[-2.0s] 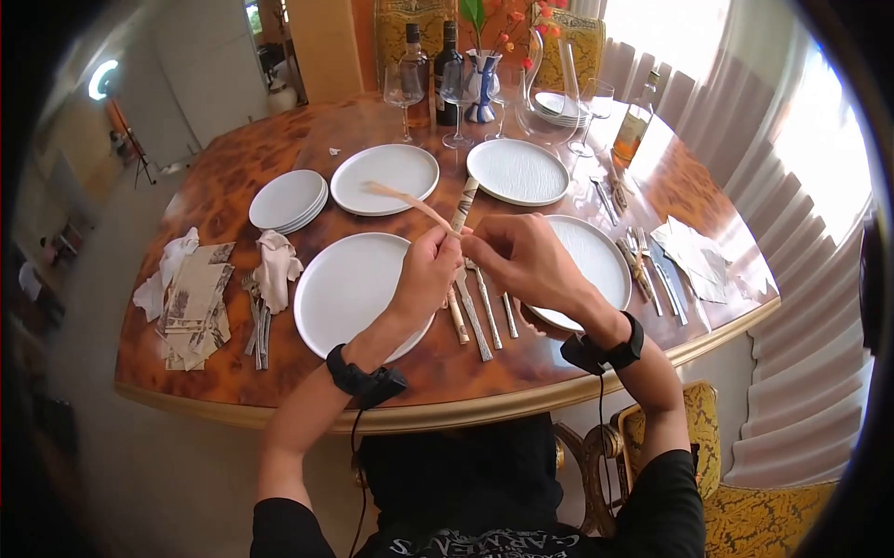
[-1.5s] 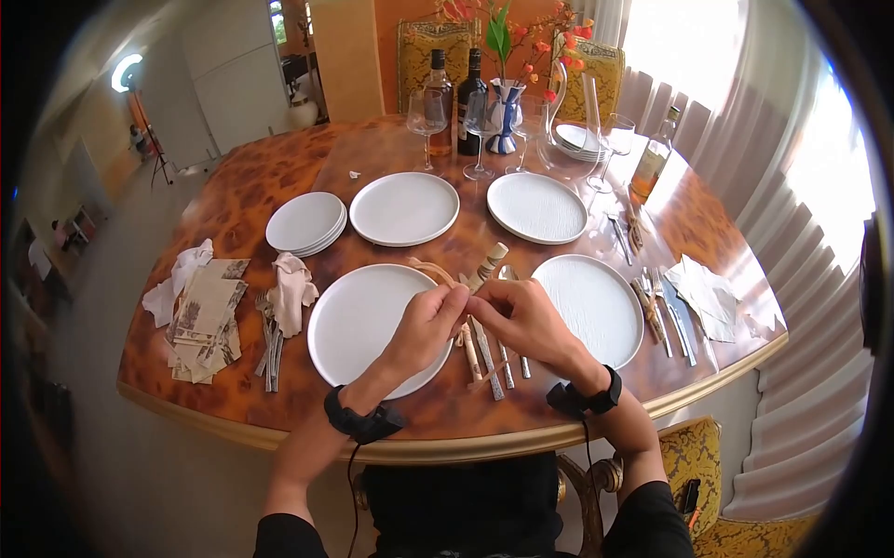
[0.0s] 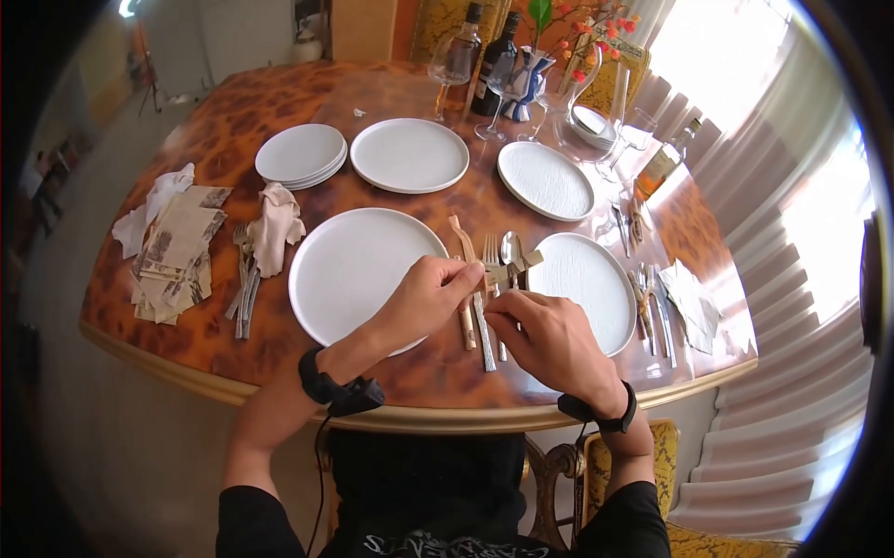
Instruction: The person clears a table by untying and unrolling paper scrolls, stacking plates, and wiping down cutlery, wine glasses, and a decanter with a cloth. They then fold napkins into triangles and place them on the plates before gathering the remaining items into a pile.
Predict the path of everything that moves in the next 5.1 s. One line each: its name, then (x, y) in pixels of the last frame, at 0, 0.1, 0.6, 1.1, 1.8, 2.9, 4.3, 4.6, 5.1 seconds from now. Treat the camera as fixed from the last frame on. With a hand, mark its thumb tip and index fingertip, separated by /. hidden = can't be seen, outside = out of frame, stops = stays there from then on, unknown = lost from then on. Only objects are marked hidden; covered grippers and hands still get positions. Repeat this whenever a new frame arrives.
paper scroll tied with ribbon: (503, 272) (507, 278) (519, 338) (512, 346) (514, 349) (515, 350) (517, 348) (519, 348) (536, 371)
left hand: (483, 269)/(475, 302) (484, 265)/(485, 301) (501, 330)/(495, 333) (504, 332)/(501, 334) (500, 331)/(498, 329) (502, 323)/(497, 323) (507, 318)/(499, 316) (505, 318)/(501, 318) (514, 336)/(519, 333)
right hand: (497, 318)/(501, 312) (500, 322)/(501, 319) (523, 300)/(527, 308) (516, 315)/(517, 305) (516, 327)/(520, 314) (513, 316)/(514, 308) (511, 331)/(510, 324) (514, 331)/(514, 323) (527, 352)/(521, 347)

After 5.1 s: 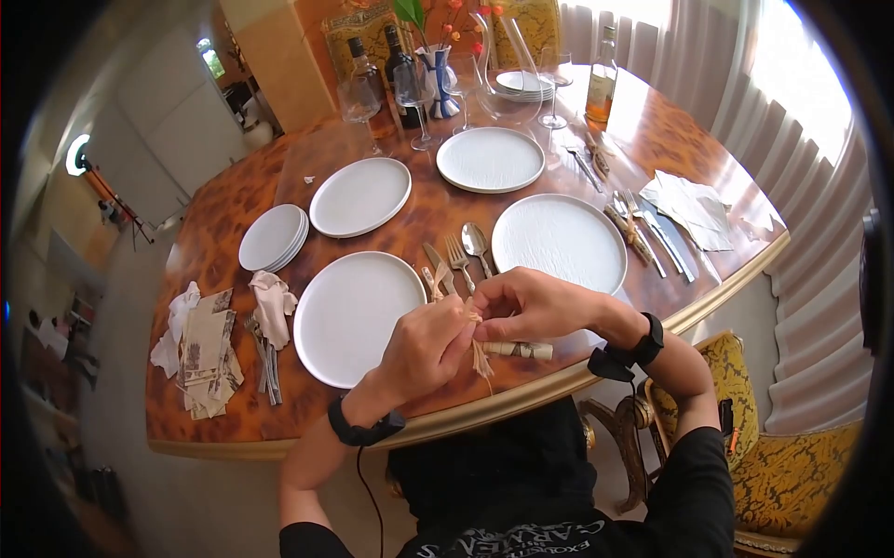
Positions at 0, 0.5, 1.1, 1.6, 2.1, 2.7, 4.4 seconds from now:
paper scroll tied with ribbon: (500, 347) (514, 357) (497, 344) (484, 344) (479, 312) (510, 307) (669, 191)
left hand: (466, 322)/(468, 319) (482, 340)/(478, 340) (469, 333)/(467, 306) (447, 312)/(457, 297) (410, 304)/(414, 316) (432, 304)/(434, 332) outside
right hand: (479, 334)/(479, 330) (497, 340)/(500, 323) (476, 328)/(482, 335) (479, 326)/(478, 330) (510, 293)/(515, 314) (542, 283)/(545, 303) (685, 193)/(670, 203)

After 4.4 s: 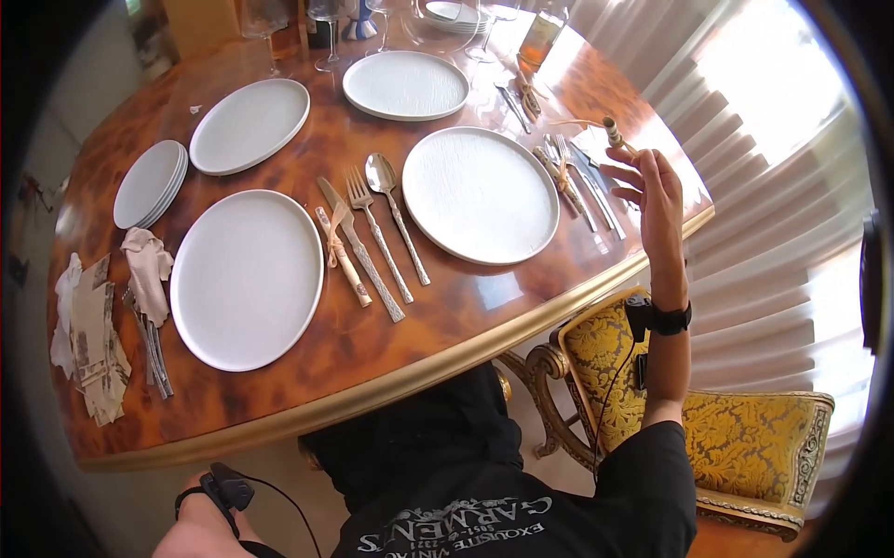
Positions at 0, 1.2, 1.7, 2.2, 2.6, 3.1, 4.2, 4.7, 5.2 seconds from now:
paper scroll tied with ribbon: (622, 145) (313, 101) (317, 97) (315, 109) stops
small white plate: (147, 183) (147, 183) (147, 183) (147, 183) (147, 183) (139, 191) (237, 235) (242, 275) (237, 282)
small white plate: hidden hidden hidden hidden hidden hidden (151, 178) (151, 180) (136, 166)
right hand: (648, 152)/(627, 158) (282, 121)/(304, 109) (280, 124)/(285, 137) (263, 123)/(296, 110) (226, 161)/(225, 140) (162, 174)/(171, 187) (272, 193)/(274, 181) (285, 237)/(284, 213) (290, 238)/(284, 223)

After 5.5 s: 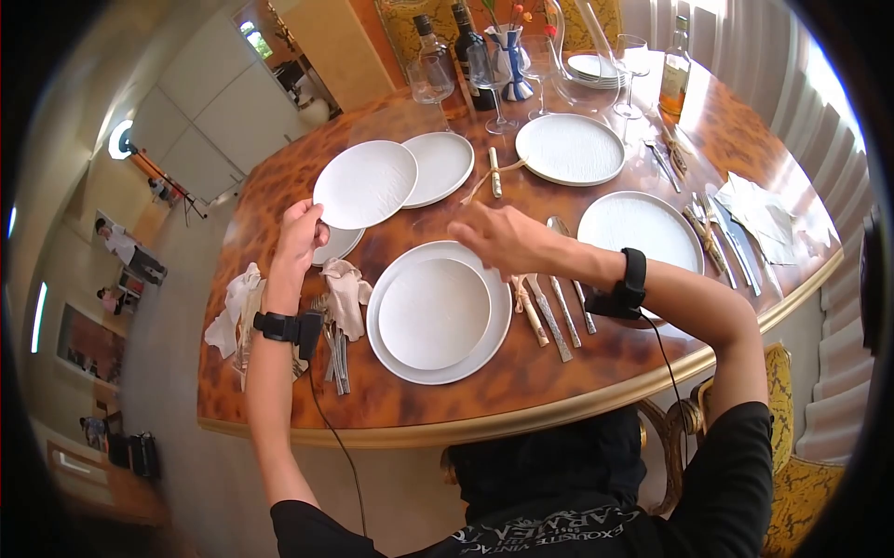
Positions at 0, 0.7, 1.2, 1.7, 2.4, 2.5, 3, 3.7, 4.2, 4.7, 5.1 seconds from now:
small white plate: (365, 184) (665, 240) (648, 246) (646, 243) stops
small white plate: (335, 237) (335, 237) (335, 237) (324, 229) (314, 217) (316, 205) (499, 131) (581, 139) (576, 142) stops
small white plate: hidden hidden hidden hidden (338, 237) (338, 237) (338, 237) (338, 237) (335, 233) (357, 172) (412, 161)
left hand: (320, 202)/(326, 204) (394, 199)/(385, 191) (314, 233)/(295, 231) (315, 240)/(309, 255) (282, 224)/(287, 228) (283, 214)/(289, 218) (447, 131)/(447, 129) (305, 240)/(288, 240) (309, 242)/(307, 255) (322, 181)/(326, 186) (377, 172)/(383, 172)
right hand: (461, 246)/(454, 210) (707, 236)/(698, 232) (684, 236)/(679, 234) (677, 244)/(684, 233) (678, 247)/(686, 232) (681, 238)/(690, 223) (547, 118)/(555, 105) (611, 138)/(616, 131) (610, 146)/(609, 144) (609, 142)/(612, 145) (697, 166)/(695, 166)

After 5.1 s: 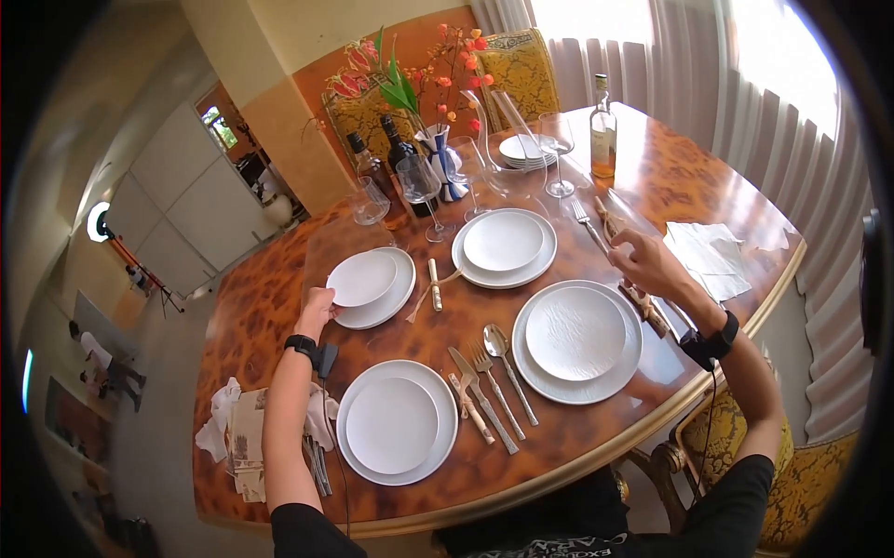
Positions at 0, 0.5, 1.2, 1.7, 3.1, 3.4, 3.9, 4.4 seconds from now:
bunch of silver cutlery: (317, 465) (317, 465) (317, 465) (317, 465) (317, 465) (317, 465) (314, 455) (303, 452)
left hand: (332, 290)/(338, 289) (341, 290)/(344, 290) (353, 374)/(346, 373) (362, 370)/(358, 371) (266, 372)/(264, 387) (317, 457)/(295, 457) (315, 450)/(299, 456) (311, 452)/(299, 460)
right hand: (615, 252)/(616, 248) (746, 313)/(739, 314) (558, 444)/(554, 439) (568, 435)/(560, 435) stops

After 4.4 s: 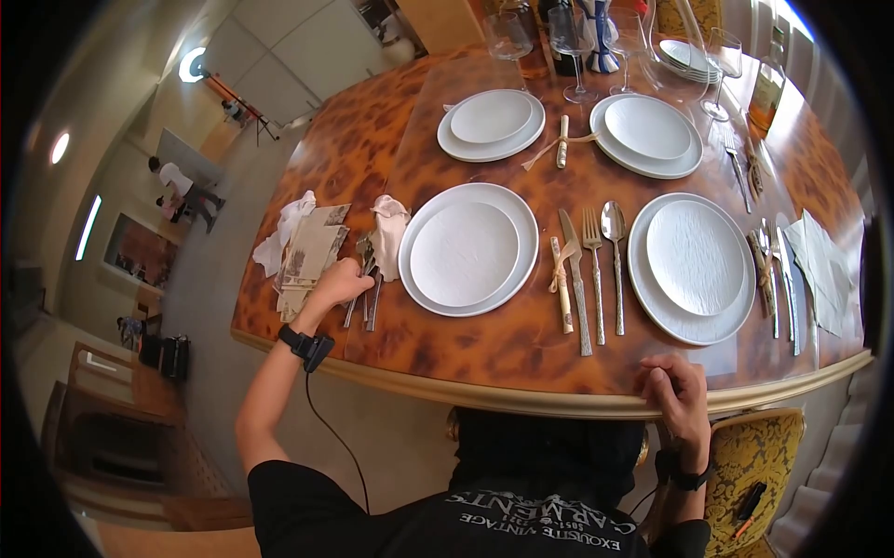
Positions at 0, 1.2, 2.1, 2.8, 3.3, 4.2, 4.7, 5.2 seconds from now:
pale pink cloth: (388, 233) (388, 233) (388, 233) (388, 233) (372, 250) (623, 135) (587, 155) (503, 192)
bunch of silver cutlery: (359, 279) (308, 271) (361, 267) (366, 271) (366, 280) stops
silver spoon: hidden hidden hidden hidden (344, 269) (546, 179) (560, 247) (473, 173)
left hand: (368, 280)/(352, 287) (306, 290)/(300, 284) (354, 288)/(350, 273) (366, 290)/(356, 294) (332, 294)/(334, 299) (525, 196)/(505, 243) (567, 233)/(544, 291) (492, 198)/(511, 180)
right hand: (655, 369)/(645, 366) (655, 366)/(645, 364) (657, 365)/(647, 362) (648, 365)/(639, 362) (404, 255)/(411, 242) (631, 122)/(608, 115) (574, 162)/(571, 144) (510, 224)/(496, 193)

